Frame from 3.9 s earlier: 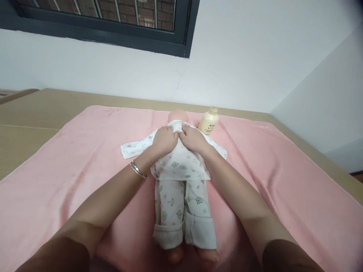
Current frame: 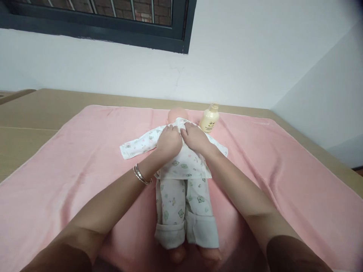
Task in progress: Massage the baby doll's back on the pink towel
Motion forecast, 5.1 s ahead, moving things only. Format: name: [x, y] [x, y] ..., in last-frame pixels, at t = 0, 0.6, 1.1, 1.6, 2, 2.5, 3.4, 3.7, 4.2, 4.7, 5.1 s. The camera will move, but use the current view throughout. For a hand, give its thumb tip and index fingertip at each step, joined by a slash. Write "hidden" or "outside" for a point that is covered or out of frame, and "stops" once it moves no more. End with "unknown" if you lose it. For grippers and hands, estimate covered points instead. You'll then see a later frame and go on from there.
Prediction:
left hand: [176, 133]/[177, 132] [175, 129]/[171, 132] [175, 133]/[177, 134] [177, 133]/[176, 130] [176, 132]/[175, 125] [173, 127]/[170, 130] [175, 129]/[174, 129] [175, 135]/[175, 137] [176, 135]/[175, 135] [172, 127]/[175, 124] [169, 122]/[173, 118]
right hand: [182, 129]/[183, 130] [180, 131]/[184, 130] [181, 130]/[183, 130] [181, 128]/[183, 129] [181, 129]/[183, 127] [180, 132]/[186, 133] [181, 135]/[186, 136] [181, 128]/[185, 131] [180, 127]/[184, 132] [183, 130]/[183, 120] [178, 130]/[178, 120]

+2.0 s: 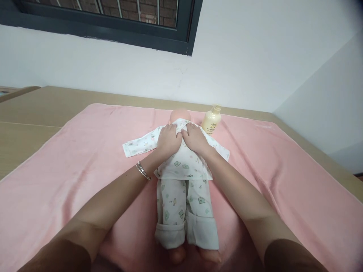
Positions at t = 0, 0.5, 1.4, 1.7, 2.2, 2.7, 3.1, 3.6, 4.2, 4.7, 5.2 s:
baby doll in white patterned pajamas: [184, 177] [184, 177] [184, 176] [184, 176] [185, 177] [184, 177] [184, 177] [196, 171] stops
left hand: [178, 132]/[177, 126] [175, 127]/[172, 130] [177, 129]/[177, 129] [178, 135]/[177, 137] [179, 136]/[177, 135] [174, 127]/[177, 124] [172, 122]/[176, 118] [173, 120]/[176, 117] [204, 89]/[210, 96] [203, 91]/[211, 96] [193, 115]/[195, 114]
right hand: [183, 129]/[185, 128] [183, 133]/[188, 134] [184, 135]/[188, 137] [183, 129]/[187, 132] [183, 128]/[186, 132] [186, 130]/[186, 121] [180, 131]/[180, 121] [182, 132]/[179, 122] [217, 112]/[214, 100] [212, 112]/[213, 102] [212, 111]/[211, 104]

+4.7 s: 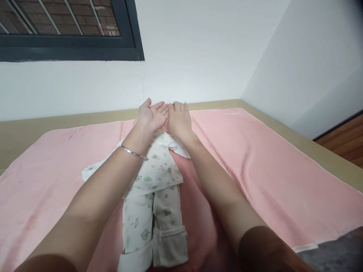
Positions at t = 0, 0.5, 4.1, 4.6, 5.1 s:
left hand: [153, 98]/[167, 100] [138, 128]/[148, 123] unknown

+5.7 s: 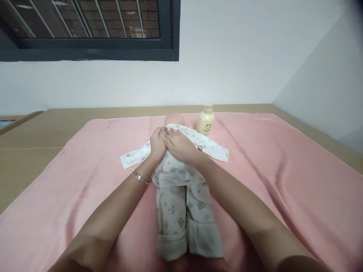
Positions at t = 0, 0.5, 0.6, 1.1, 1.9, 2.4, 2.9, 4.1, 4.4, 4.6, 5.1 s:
left hand: [163, 129]/[168, 130] [168, 135]/[171, 132] [167, 135]/[172, 132] [170, 134]/[173, 131] [176, 138]/[172, 139] [172, 135]/[172, 136] [174, 136]/[173, 135] [171, 134]/[171, 134] [173, 134]/[171, 135] [173, 136]/[168, 135] [175, 138]/[170, 134]
right hand: [164, 138]/[160, 134] [173, 136]/[171, 131] [172, 136]/[168, 132] [176, 135]/[179, 133] [179, 131]/[183, 134] [177, 133]/[182, 136] [177, 132]/[181, 133] [176, 131]/[180, 131] [179, 133]/[181, 137] stops

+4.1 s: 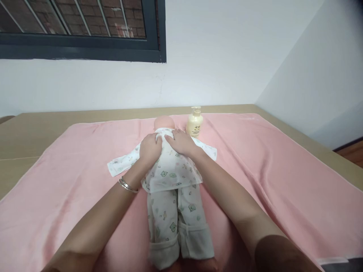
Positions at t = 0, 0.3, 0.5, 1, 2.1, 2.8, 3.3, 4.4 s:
left hand: [161, 137]/[161, 137] [163, 137]/[161, 139] [163, 140]/[158, 138] [165, 142]/[161, 137] [116, 120]/[113, 110] [165, 122]/[160, 113] [176, 90]/[182, 102] [145, 121]/[157, 117]
right hand: [166, 134]/[171, 134] [170, 137]/[172, 140] [170, 135]/[170, 139] [170, 137]/[171, 139] [159, 141]/[159, 134] [172, 137]/[162, 130] [193, 120]/[190, 102] [189, 123]/[191, 103]

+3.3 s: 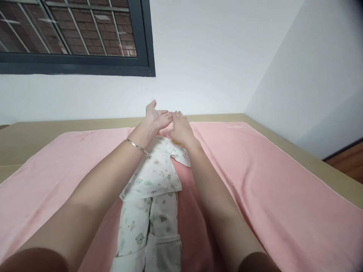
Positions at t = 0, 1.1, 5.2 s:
left hand: [157, 102]/[166, 113] [119, 131]/[135, 126] unknown
right hand: [175, 130]/[173, 113] [172, 132]/[174, 113] [72, 231]/[70, 148]

